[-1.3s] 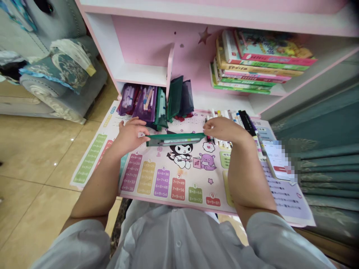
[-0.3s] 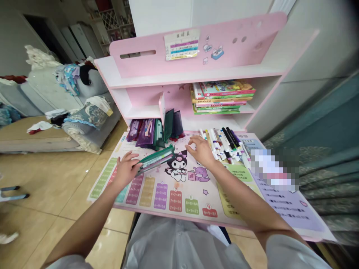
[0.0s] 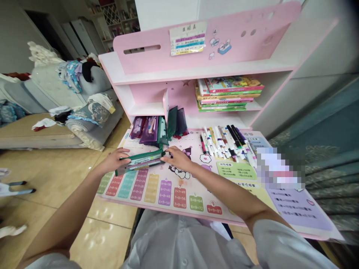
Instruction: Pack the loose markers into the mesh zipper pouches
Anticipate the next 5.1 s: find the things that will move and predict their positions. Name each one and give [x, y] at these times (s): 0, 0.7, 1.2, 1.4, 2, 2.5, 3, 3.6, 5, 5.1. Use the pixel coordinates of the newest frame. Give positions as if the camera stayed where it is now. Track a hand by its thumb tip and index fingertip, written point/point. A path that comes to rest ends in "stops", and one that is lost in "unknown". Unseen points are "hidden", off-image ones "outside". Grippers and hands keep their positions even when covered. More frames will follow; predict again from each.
green mesh pouch with pens: [140, 161] [136, 150] stops
green mesh zipper pouch: [172, 121] [172, 121] [172, 121] [172, 121] [172, 121] [177, 121] [175, 120] [177, 122] [179, 160] [179, 160]
left hand: [132, 160]/[128, 164] [132, 146]/[126, 146] unknown
right hand: [161, 159]/[164, 153] [154, 147]/[156, 150] [161, 151]/[165, 152] [178, 155]/[179, 156] [184, 156]/[184, 157] [185, 156]/[186, 157] [184, 156]/[185, 157] [185, 155]/[186, 157] [187, 157]/[185, 159] [187, 158]/[185, 159]

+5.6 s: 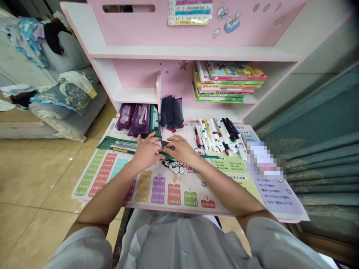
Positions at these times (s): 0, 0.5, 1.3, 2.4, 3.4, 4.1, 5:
right hand: [163, 149]/[165, 151] [164, 150]/[163, 153] [168, 155]/[167, 156] [169, 155]/[174, 158] [172, 155]/[177, 157] [175, 155]/[179, 157] [178, 155]/[183, 157]

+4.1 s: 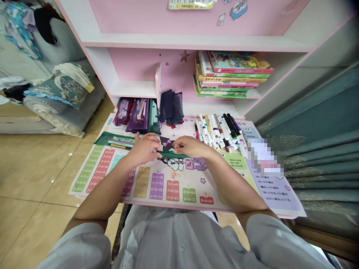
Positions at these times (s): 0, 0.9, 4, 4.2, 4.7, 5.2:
left hand: [160, 156]/[158, 156] [159, 156]/[156, 155] [151, 156]/[148, 153] stops

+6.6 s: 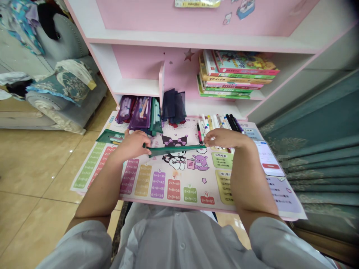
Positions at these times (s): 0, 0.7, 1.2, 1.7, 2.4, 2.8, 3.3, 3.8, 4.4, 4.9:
green mesh zipper pouch: [177, 149] [175, 148] [181, 130] [181, 130] [174, 151] stops
left hand: [150, 153]/[147, 151] [150, 154]/[146, 151] [165, 145]/[158, 149] [173, 153]/[167, 157] [168, 143]/[165, 151] stops
right hand: [207, 145]/[207, 147] [205, 140]/[208, 143] [194, 120]/[203, 115] [182, 129]/[184, 138] [178, 148]/[185, 153] [179, 148]/[185, 153] [202, 131]/[203, 132] [199, 134]/[201, 131] [197, 136]/[199, 135] [195, 134]/[197, 133]

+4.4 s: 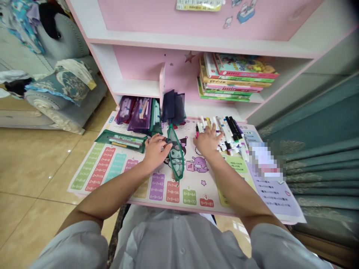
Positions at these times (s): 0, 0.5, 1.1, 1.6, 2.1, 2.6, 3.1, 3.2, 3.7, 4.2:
black and pink marker: [197, 132] [196, 132] [188, 134] [175, 144] [174, 153] [171, 155] stops
right hand: [197, 137]/[199, 137] [194, 136]/[197, 135] [188, 136]/[189, 141] [175, 148]/[178, 153] [172, 153]/[174, 155] [178, 141]/[179, 143] [193, 136]/[196, 133] [194, 136]/[196, 134] [191, 138]/[195, 136] [188, 137]/[189, 140]

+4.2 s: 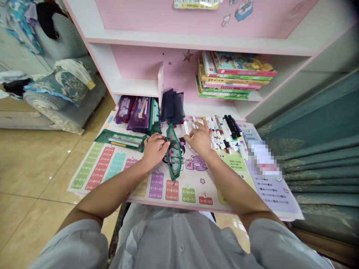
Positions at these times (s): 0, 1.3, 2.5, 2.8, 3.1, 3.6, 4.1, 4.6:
white marker: [187, 131] [171, 148] [171, 156] stops
white marker: hidden [197, 134] [192, 130] [191, 132] [188, 132] [179, 146] [175, 156] [173, 157]
right hand: [187, 136]/[188, 139] [170, 153]/[173, 155] [194, 135]/[197, 134] [192, 136]/[195, 134] [189, 135]/[190, 136] [177, 145]/[180, 149] [172, 151]/[174, 154] [179, 139]/[180, 143]

